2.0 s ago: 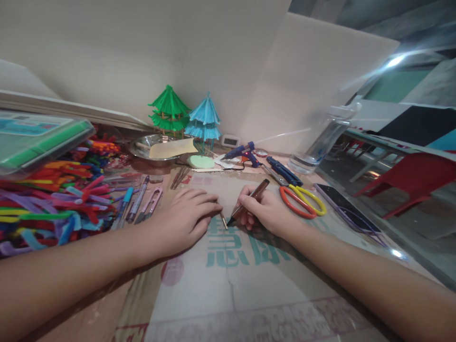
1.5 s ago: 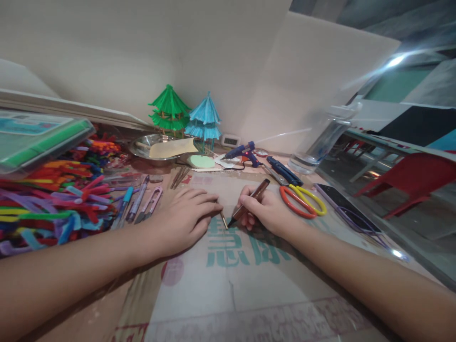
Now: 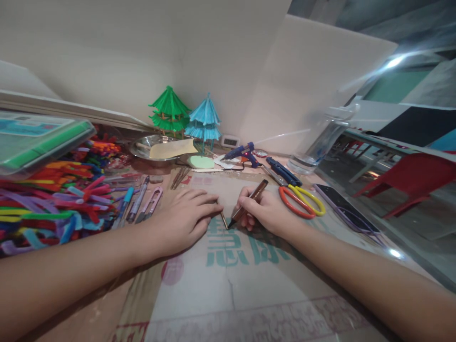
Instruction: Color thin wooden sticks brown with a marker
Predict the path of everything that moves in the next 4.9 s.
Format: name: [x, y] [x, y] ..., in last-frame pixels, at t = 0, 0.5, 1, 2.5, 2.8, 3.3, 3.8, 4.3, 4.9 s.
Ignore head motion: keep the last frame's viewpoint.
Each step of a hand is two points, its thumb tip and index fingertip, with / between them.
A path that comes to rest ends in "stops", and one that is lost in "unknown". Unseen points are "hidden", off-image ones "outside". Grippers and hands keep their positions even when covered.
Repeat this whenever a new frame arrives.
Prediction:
right hand: [233, 201]/[240, 208] [233, 201]/[240, 209] [234, 194]/[239, 203] [235, 199]/[241, 207] [234, 200]/[240, 208] [234, 202]/[241, 208] [233, 202]/[241, 208] [234, 194]/[239, 203] [232, 194]/[231, 202]

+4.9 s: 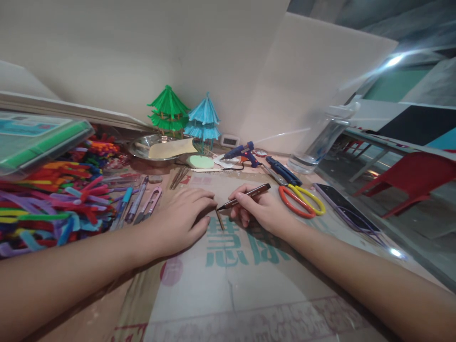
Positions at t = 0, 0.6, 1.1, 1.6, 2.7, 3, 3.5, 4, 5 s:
brown marker: [244, 197] [244, 199] [244, 205] [245, 206] [247, 203] stops
right hand: [231, 194]/[231, 202] [230, 197]/[232, 205] [229, 201]/[235, 211] [228, 204]/[235, 213] [231, 202]/[237, 211] stops

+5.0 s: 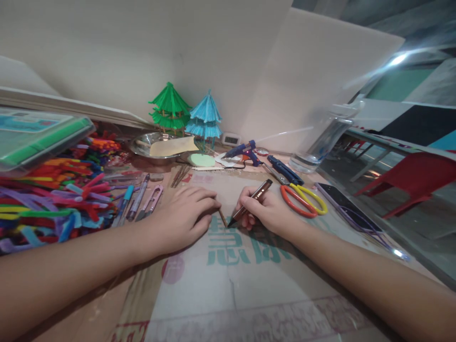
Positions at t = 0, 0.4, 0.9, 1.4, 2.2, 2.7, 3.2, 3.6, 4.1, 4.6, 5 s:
brown marker: [250, 202] [250, 202] [250, 203] [249, 202] [252, 191] [244, 191] stops
left hand: [209, 214]/[220, 210] [209, 215]/[221, 210] [208, 215]/[220, 210] [208, 215]/[219, 211] [210, 215]/[219, 205] [214, 218]/[219, 216] [213, 217]/[217, 216] [212, 216]/[216, 217] [212, 218]/[220, 216] [213, 218]/[223, 217] [214, 220]/[221, 222]
right hand: [235, 201]/[239, 210] [234, 200]/[239, 210] [233, 200]/[239, 209] [232, 200]/[239, 210] [239, 186]/[243, 193] [234, 188]/[235, 192] stops

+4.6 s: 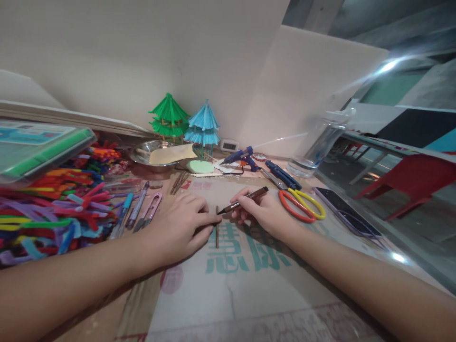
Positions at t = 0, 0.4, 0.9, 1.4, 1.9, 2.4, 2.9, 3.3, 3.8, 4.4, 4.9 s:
left hand: [212, 226]/[222, 224] [213, 227]/[220, 229] [213, 228]/[223, 229] [214, 228]/[223, 229] [214, 228]/[225, 229] [213, 228]/[224, 229] [213, 228]/[223, 228] [213, 228]/[222, 229] [213, 228]/[221, 229] [210, 229]/[217, 208] [208, 225]/[222, 217]

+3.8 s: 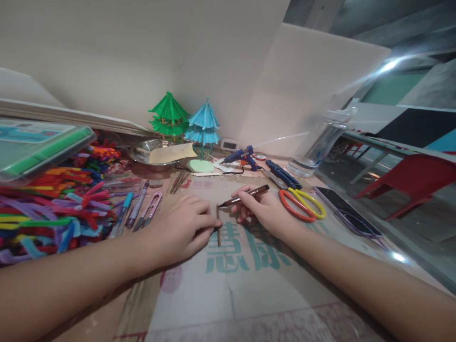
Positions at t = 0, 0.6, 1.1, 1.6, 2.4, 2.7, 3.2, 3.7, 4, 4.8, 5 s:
brown marker: [244, 197] [247, 199] [243, 204] [251, 191] [248, 195] [248, 194] [248, 194] [244, 193] [243, 195] [249, 195] [247, 195]
left hand: [213, 227]/[221, 229] [210, 228]/[217, 207] [208, 224]/[222, 216] [214, 241]/[219, 210] [181, 195]/[192, 174] [191, 170]/[191, 161] [209, 176]/[207, 166] [218, 220]/[222, 218] [218, 233]/[220, 227] [222, 232]/[226, 228] [220, 232]/[225, 231]
right hand: [234, 193]/[234, 199] [237, 194]/[237, 201] [232, 200]/[233, 207] [242, 184]/[240, 193] [236, 191]/[236, 196] [238, 190]/[236, 195] [238, 191]/[236, 196] [234, 193]/[227, 194] [232, 199]/[224, 198] [234, 193]/[240, 197] [234, 191]/[239, 197]

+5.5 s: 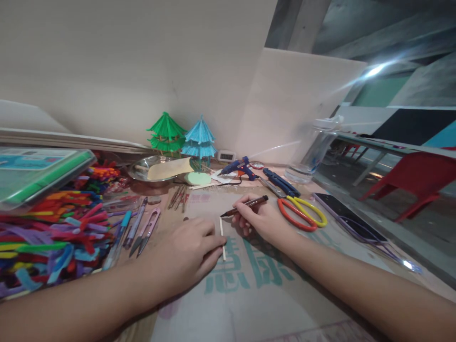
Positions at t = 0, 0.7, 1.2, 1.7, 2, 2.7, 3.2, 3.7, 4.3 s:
left hand: [221, 247]/[225, 246] [220, 248]/[224, 247] [219, 249]/[225, 247] [219, 248]/[225, 247] [219, 249]/[225, 247] [219, 248]/[225, 246] [219, 248]/[224, 247] [219, 248]/[224, 248] [222, 252]/[218, 253]

